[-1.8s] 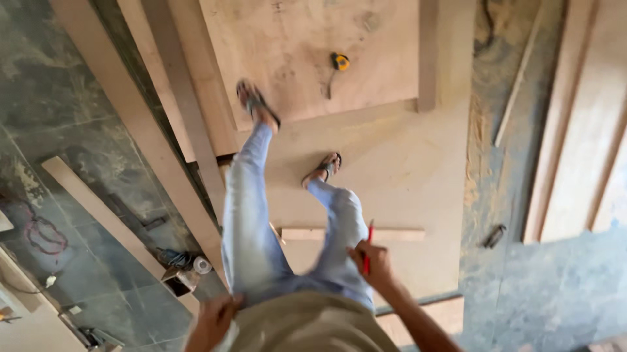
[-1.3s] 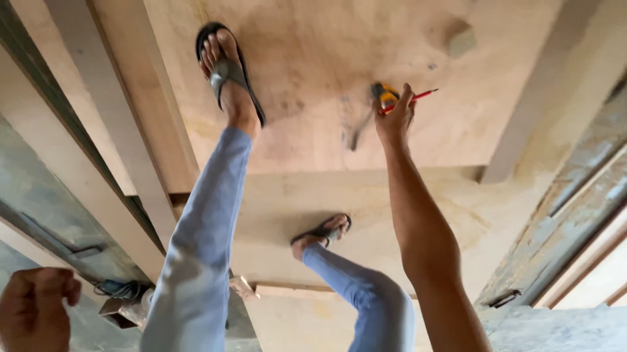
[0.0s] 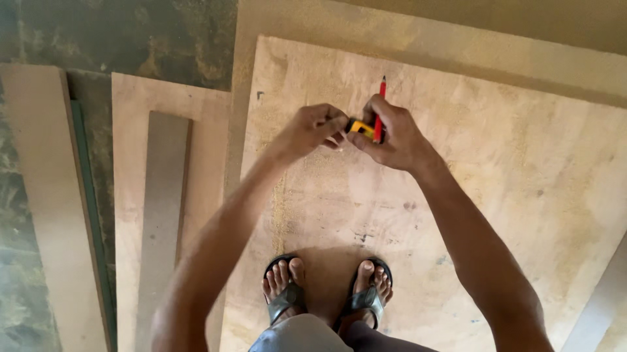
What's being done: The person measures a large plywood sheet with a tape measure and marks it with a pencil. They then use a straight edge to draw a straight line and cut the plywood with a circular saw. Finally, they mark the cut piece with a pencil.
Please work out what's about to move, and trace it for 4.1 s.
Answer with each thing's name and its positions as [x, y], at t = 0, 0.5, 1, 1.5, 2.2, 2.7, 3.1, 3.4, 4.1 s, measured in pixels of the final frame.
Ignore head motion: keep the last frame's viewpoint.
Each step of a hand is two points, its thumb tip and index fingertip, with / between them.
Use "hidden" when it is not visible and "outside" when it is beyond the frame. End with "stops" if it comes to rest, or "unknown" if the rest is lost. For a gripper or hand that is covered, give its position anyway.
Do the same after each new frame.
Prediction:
red pencil: [380, 110] [490, 74] [510, 78] [518, 58] [495, 73] [419, 64] [420, 70] [414, 72] [413, 72]
yellow and black tape measure: [362, 130] [440, 112] [461, 116] [466, 113] [456, 129] [444, 127] [441, 124] stops
left hand: [339, 121]/[343, 125] [248, 58]/[248, 70] [265, 57]/[258, 63] [374, 87]/[378, 67] [373, 94]/[374, 76] stops
right hand: [355, 137]/[371, 124] [444, 81]/[471, 72] [473, 80]/[495, 69] [482, 63]/[512, 48] [470, 78]/[496, 63] [413, 54]/[406, 59] [396, 68]/[400, 69] [393, 72]/[399, 75] [392, 72]/[395, 74]

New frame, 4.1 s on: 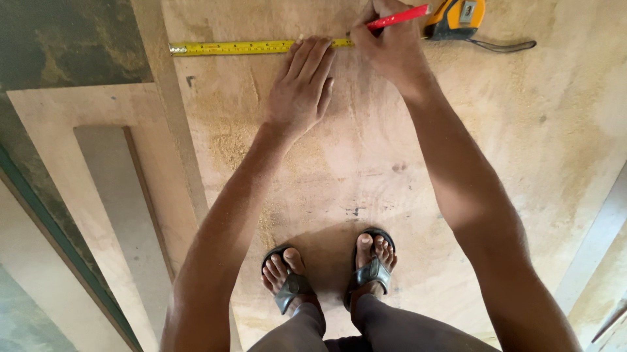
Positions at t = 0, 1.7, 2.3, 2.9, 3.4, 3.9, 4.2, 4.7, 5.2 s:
red pencil: [394, 20] [454, 39] outside outside outside outside outside outside outside
yellow and black tape measure: [457, 18] [440, 23] outside outside outside outside outside outside outside
left hand: [334, 77]/[331, 45] [327, 81]/[325, 49] outside outside outside outside outside [166, 331]/[131, 327] [174, 326]/[143, 315]
right hand: [360, 25]/[365, 29] [418, 36]/outside [383, 293]/[406, 265] outside outside outside outside outside [228, 342]/[220, 336]

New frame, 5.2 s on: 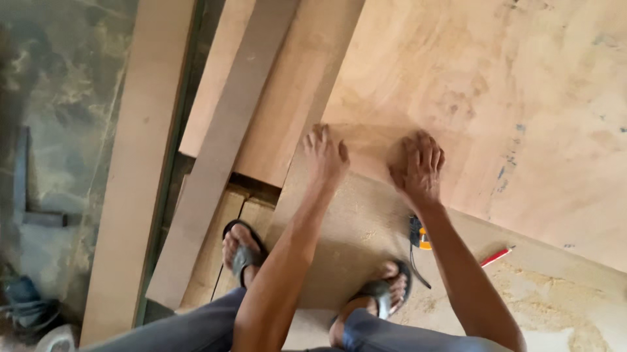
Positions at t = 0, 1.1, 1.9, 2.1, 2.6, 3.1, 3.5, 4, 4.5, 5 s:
large plywood sheet: [480, 98] [480, 98] [480, 98] [480, 98] [480, 98] [480, 98] [480, 98] [480, 98] [480, 98] [542, 137]
long gray-brown board strip: [230, 122] [230, 122] [246, 54] [299, 34] [328, 56] [323, 87] [311, 106] stops
left hand: [340, 147]/[321, 126] [332, 160]/[310, 126] [266, 104]/[216, 78] [319, 76]/[269, 54] [344, 69]/[307, 54] [340, 89]/[305, 63] [383, 131]/[368, 106] [384, 152]/[360, 128] [375, 139]/[347, 121] [359, 124]/[343, 118]
right hand: [391, 168]/[404, 140] [477, 168]/[487, 154] [497, 127]/[502, 112] [504, 127]/[509, 115] [503, 126]/[505, 112] [429, 152]/[438, 135] [450, 157]/[472, 136] [510, 182]/[541, 165] [407, 163]/[433, 133] [390, 168]/[411, 136]

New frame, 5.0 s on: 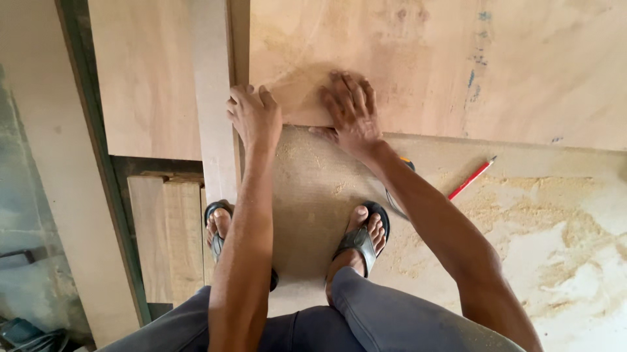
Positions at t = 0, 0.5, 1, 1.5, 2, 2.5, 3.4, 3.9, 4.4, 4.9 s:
large plywood sheet: [436, 59] [435, 62] [427, 68] [412, 30] [436, 15] [478, 24] [490, 36] [475, 48] [448, 81] [435, 82]
long gray-brown board strip: [214, 83] [214, 83] [214, 83] [217, 50] [225, 27] [307, 174] [336, 154] [342, 156] [347, 168] [338, 169]
left hand: [265, 88]/[249, 87] [271, 80]/[246, 87] [267, 79]/[265, 102] [247, 67]/[249, 94] [242, 47]/[241, 75] [254, 41]/[251, 75] [257, 54]/[254, 84] [251, 51]/[249, 84] [253, 56]/[249, 86] [251, 50]/[246, 84]
right hand: [312, 131]/[325, 90] [312, 130]/[321, 94] [317, 134]/[324, 104] [222, 147]/[253, 122] [263, 123]/[265, 126] [309, 131]/[325, 129] [317, 157]/[358, 129] [322, 160]/[363, 132] [358, 177]/[381, 152] [331, 192]/[349, 153]

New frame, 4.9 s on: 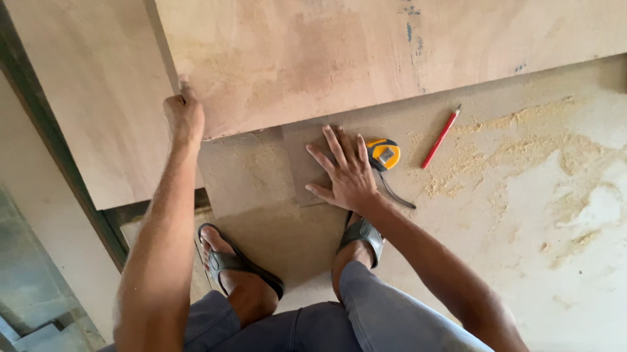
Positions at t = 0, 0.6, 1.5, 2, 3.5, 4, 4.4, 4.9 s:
red pencil: [441, 137] [441, 137] [414, 121] [496, 139] hidden outside stops
large plywood sheet: [382, 44] [383, 39] outside stops
long gray-brown board strip: [306, 161] [309, 143] outside stops
left hand: [185, 76]/[193, 109] [185, 75]/[193, 110] [282, 41]/[270, 18] outside outside outside outside outside
right hand: [307, 186]/[310, 142] [313, 207]/[294, 175] [413, 138]/[413, 121] [459, 147]/[491, 135] outside outside outside outside

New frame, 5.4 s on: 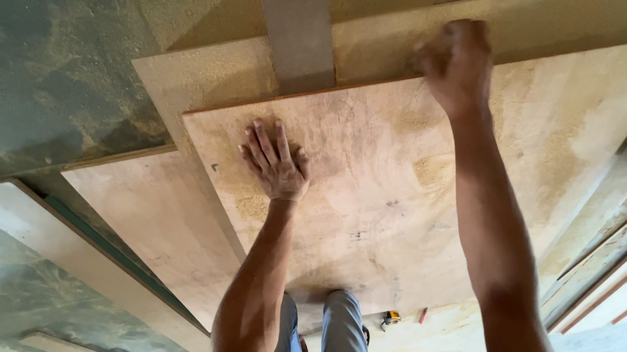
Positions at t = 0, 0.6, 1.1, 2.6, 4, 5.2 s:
long gray-brown board strip: [570, 214] [570, 214] [570, 214] outside [316, 201] [291, 194]
small wooden block: [402, 72] [400, 86] hidden hidden hidden hidden
left hand: [300, 147]/[277, 122] [286, 159]/[261, 133] [277, 225]/[262, 209] [267, 306]/[248, 301] [307, 333]/[312, 325] [296, 314]/[292, 304]
right hand: [429, 51]/[446, 38] [402, 175]/[425, 156] [339, 258]/[354, 246] [533, 312]/[573, 322] [323, 343]/[328, 339] [315, 316]/[322, 306]

